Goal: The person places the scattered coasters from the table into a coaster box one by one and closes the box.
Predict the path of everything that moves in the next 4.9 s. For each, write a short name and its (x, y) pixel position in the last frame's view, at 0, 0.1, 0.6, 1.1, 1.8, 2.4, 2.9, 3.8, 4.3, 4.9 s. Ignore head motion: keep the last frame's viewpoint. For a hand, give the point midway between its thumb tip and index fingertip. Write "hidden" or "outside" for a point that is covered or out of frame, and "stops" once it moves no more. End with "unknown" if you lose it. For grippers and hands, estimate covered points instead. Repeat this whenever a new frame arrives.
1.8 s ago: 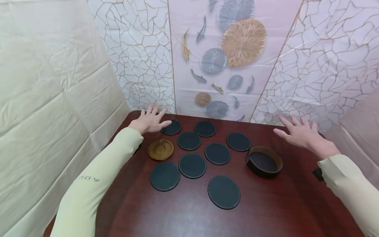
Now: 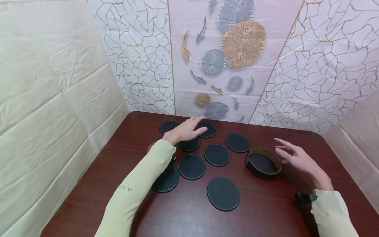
left hand: (210, 123) (213, 124) (222, 128) (229, 129) (237, 134) (239, 138) (238, 139) (235, 140) (234, 134) (234, 131)
right hand: (278, 144) (278, 145) (279, 150) (278, 155) stops

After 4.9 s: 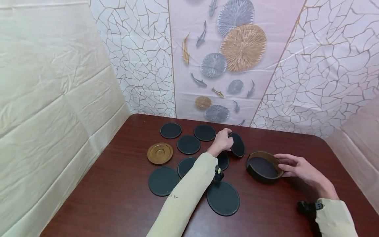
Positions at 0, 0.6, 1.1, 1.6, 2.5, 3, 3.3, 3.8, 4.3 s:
round black coaster: (236, 145) (233, 147) (229, 145) (234, 143) (250, 152) (257, 158) (260, 161) (264, 164) (264, 166)
left hand: (234, 134) (231, 135) (226, 134) (230, 134) (244, 142) (251, 147) (254, 150) (257, 156) (255, 155)

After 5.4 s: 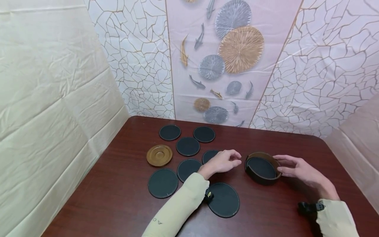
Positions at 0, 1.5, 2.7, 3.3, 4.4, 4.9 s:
round black coaster: (223, 200) (223, 200) (223, 200) (223, 199) (227, 198) (229, 189)
left hand: (244, 159) (233, 185) (225, 191) (227, 186) (232, 181) (233, 172)

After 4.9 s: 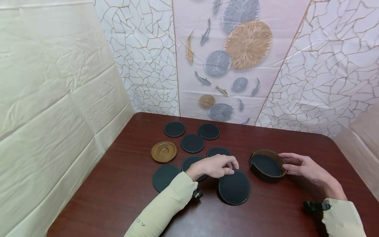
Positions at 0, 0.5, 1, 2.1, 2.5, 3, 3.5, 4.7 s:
round black coaster: (235, 187) (244, 173) (245, 154) (257, 155) (263, 158) (265, 159) (267, 162) (267, 166)
left hand: (238, 170) (244, 157) (240, 142) (249, 147) (254, 149) (257, 150) (261, 154) (253, 149)

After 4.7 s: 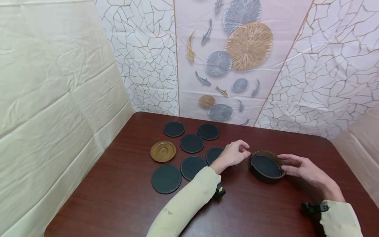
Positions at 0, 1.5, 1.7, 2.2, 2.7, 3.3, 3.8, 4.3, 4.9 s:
round black coaster: (215, 156) (215, 156) (215, 156) (222, 159) (222, 159) (221, 159) (221, 159) (225, 160) (229, 157)
left hand: (252, 150) (222, 150) (222, 151) (221, 152) (221, 152) (220, 150) (221, 147) (223, 146) (226, 144)

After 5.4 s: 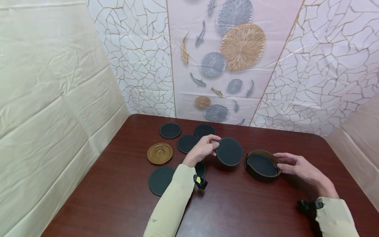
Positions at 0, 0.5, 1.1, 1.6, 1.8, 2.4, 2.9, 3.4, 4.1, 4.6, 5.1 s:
round black coaster: (229, 151) (237, 152) (248, 150) (256, 154) (257, 156) (261, 161) (264, 163) stops
left hand: (223, 141) (230, 143) (239, 143) (247, 148) (249, 150) (254, 152) (255, 154) (248, 149) (232, 143) (221, 137) (212, 132)

